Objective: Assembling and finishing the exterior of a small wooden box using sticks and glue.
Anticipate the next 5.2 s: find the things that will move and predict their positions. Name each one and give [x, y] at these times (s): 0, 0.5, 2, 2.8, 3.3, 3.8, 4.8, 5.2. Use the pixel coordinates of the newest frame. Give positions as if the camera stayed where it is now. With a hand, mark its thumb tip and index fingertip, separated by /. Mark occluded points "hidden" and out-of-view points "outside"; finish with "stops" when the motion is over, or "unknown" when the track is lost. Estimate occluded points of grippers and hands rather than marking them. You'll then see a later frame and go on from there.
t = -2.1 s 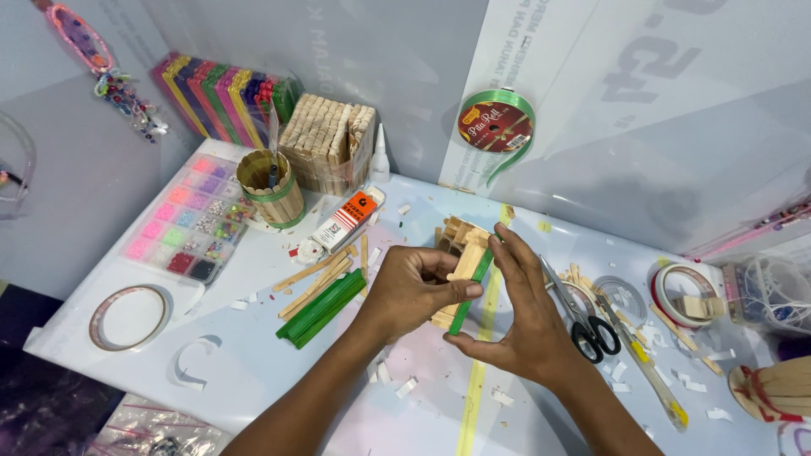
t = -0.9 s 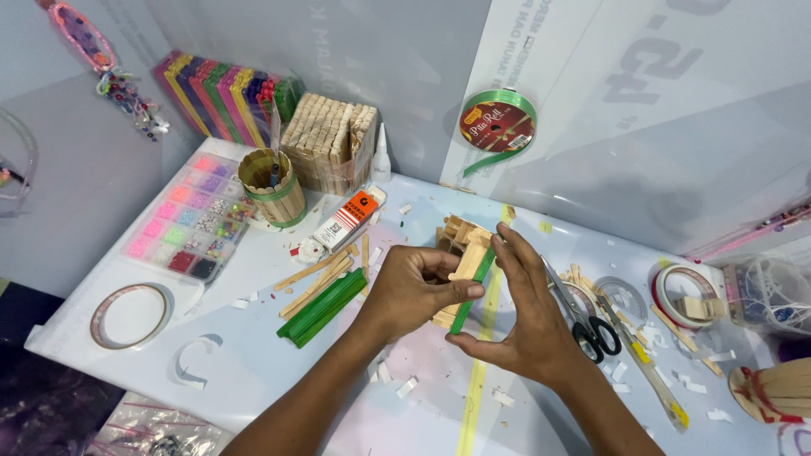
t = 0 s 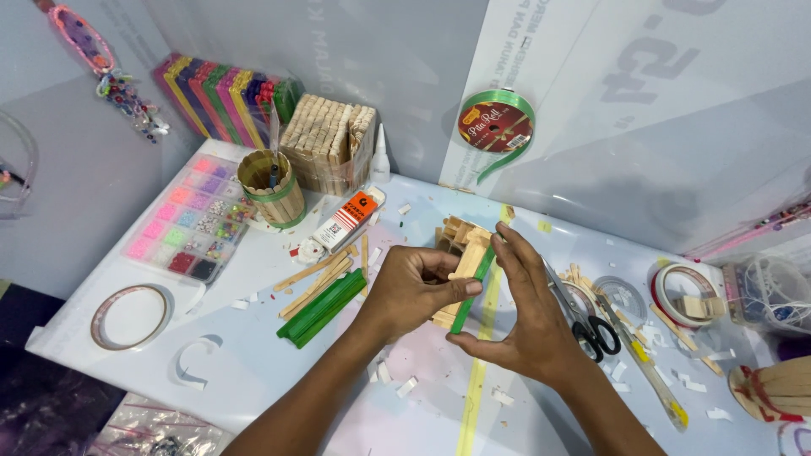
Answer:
small wooden craft-stick box: [461, 267] [461, 266] [462, 264] [463, 264] [463, 265] [463, 262] [485, 267] [484, 268]
left hand: [482, 286]/[455, 293] [480, 288]/[431, 290] [482, 285]/[468, 288] [483, 285]/[475, 282] [483, 284]/[456, 292] [482, 284]/[475, 282] [491, 307]/[488, 300] [491, 310]/[486, 304]
right hand: [453, 337]/[494, 240] [450, 335]/[492, 242] [454, 333]/[497, 240] [455, 332]/[495, 240] [456, 331]/[495, 240] [455, 335]/[499, 238] [525, 272]/[520, 250] [521, 275]/[516, 252]

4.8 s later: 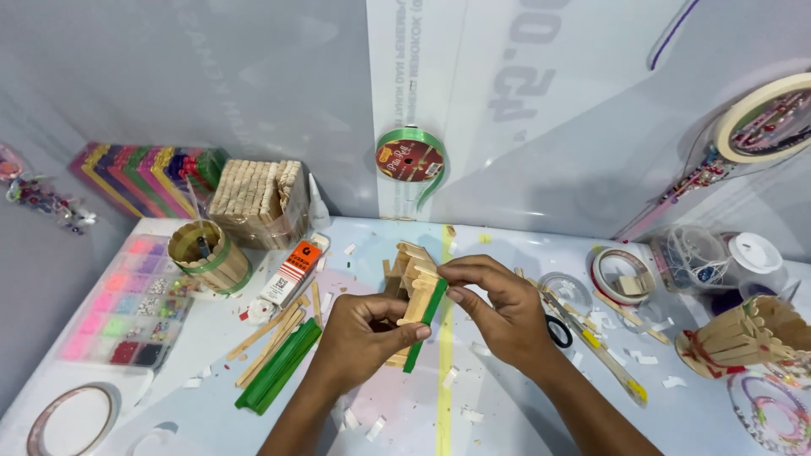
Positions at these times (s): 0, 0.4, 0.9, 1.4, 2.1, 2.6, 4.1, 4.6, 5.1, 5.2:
small wooden craft-stick box: [416, 294] [415, 295] [417, 295] [418, 299] [418, 297] [415, 292] [411, 272] [388, 255] [330, 236] [335, 241]
left hand: [430, 330]/[428, 325] [431, 333]/[427, 329] [432, 335]/[428, 331] [431, 337]/[426, 335] [430, 336]/[426, 332] [430, 333]/[424, 334] [421, 335]/[420, 327] [400, 317]/[400, 317] [349, 300]/[332, 307] [349, 303]/[333, 308]
right hand: [450, 292]/[442, 272] [449, 295]/[438, 275] [449, 296]/[440, 282] [451, 298]/[442, 283] [454, 294]/[443, 274] [454, 294]/[447, 273] [480, 280]/[464, 270] [473, 292]/[456, 283] [346, 337]/[337, 332] [321, 340]/[316, 339]

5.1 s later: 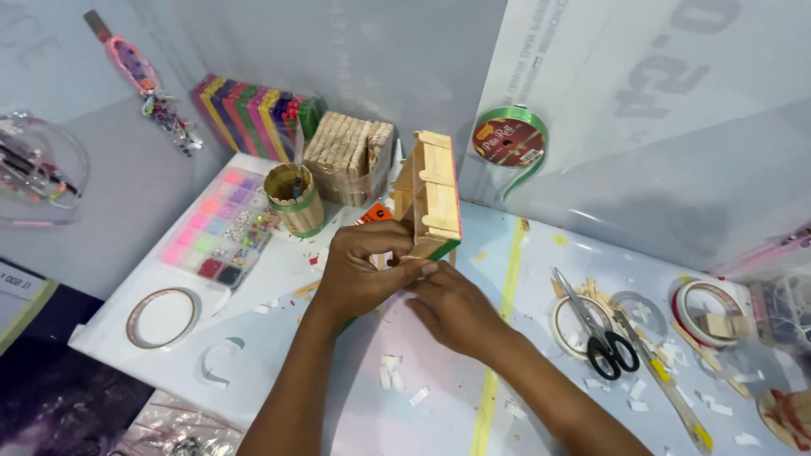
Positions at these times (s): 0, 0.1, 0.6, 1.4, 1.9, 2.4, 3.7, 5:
small wooden craft-stick box: [427, 199] [430, 205] [446, 219] [448, 221] [433, 221] [424, 218] [420, 208] [430, 224]
dark green craft stick: hidden hidden hidden [378, 328] [407, 320] [434, 316] stops
left hand: [432, 266]/[414, 268] [431, 268]/[414, 269] [442, 283]/[430, 282] [448, 276]/[422, 282] [445, 249]/[396, 266] [446, 242]/[438, 258] [445, 235]/[445, 236] [450, 246]/[446, 239]
right hand: [410, 302]/[402, 295] [384, 299]/[379, 297] [399, 300]/[408, 302] [425, 316]/[427, 312] [429, 308]/[426, 304] [439, 269]/[452, 270] [448, 236]/[453, 231] [453, 228]/[452, 224]

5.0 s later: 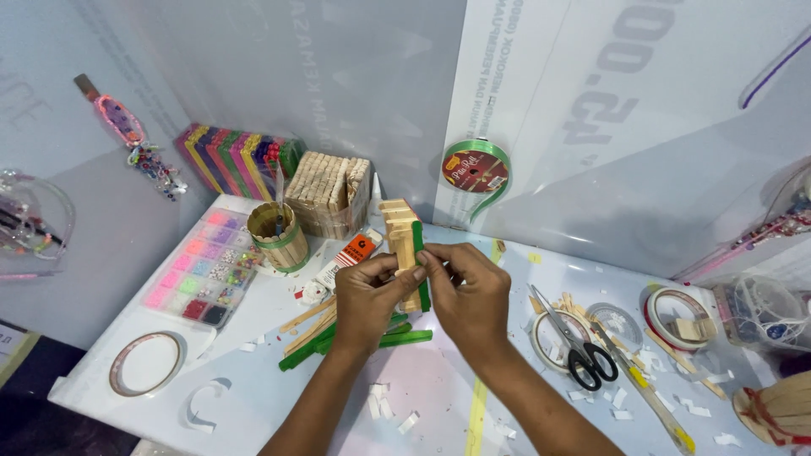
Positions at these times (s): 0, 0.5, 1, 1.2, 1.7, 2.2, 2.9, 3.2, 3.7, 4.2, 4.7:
small wooden craft-stick box: [404, 251] [411, 265] [411, 264] [411, 264] [400, 251] [394, 235] [409, 229] [420, 230] [429, 241] [427, 238] [422, 236]
light green craft stick: [400, 336] [400, 336] [400, 336] [400, 336] [400, 336] [391, 335] [472, 288] [495, 228] [459, 230] stops
left hand: [426, 270]/[421, 263] [426, 278]/[420, 271] [431, 279]/[424, 272] [430, 279]/[423, 272] [410, 274]/[404, 268] [411, 273]/[399, 277] [421, 286]/[409, 287] [439, 289]/[428, 293] [447, 294]/[437, 301] [443, 290]/[435, 298] [441, 289]/[434, 297]
right hand: [426, 253]/[424, 250] [430, 254]/[422, 208] [428, 253]/[417, 219] [428, 253]/[418, 218] [461, 258]/[448, 245] [424, 334]/[421, 334] [504, 313]/[499, 306] [510, 267]/[496, 259] [476, 267]/[472, 264] stops

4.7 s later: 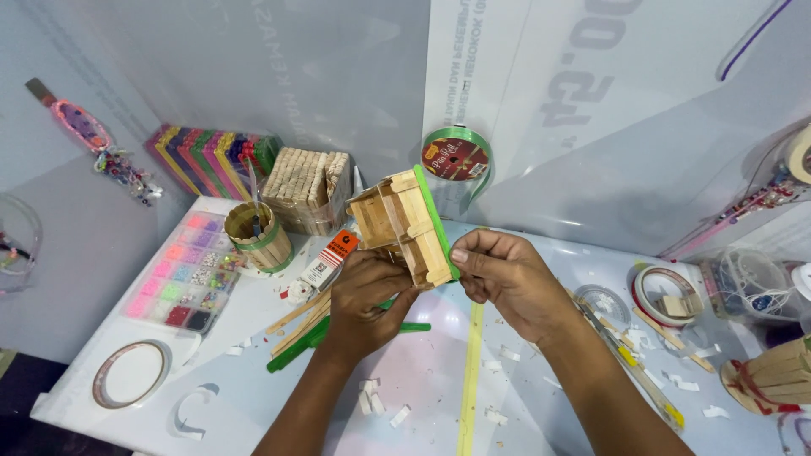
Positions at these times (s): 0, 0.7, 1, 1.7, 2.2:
light green craft stick: [436, 220] [436, 220] [441, 217] [464, 320] [469, 322]
right hand: [455, 254]/[452, 259] [456, 255]/[455, 258] [455, 254]/[455, 258] [492, 331]/[491, 330] [447, 257]/[442, 250]

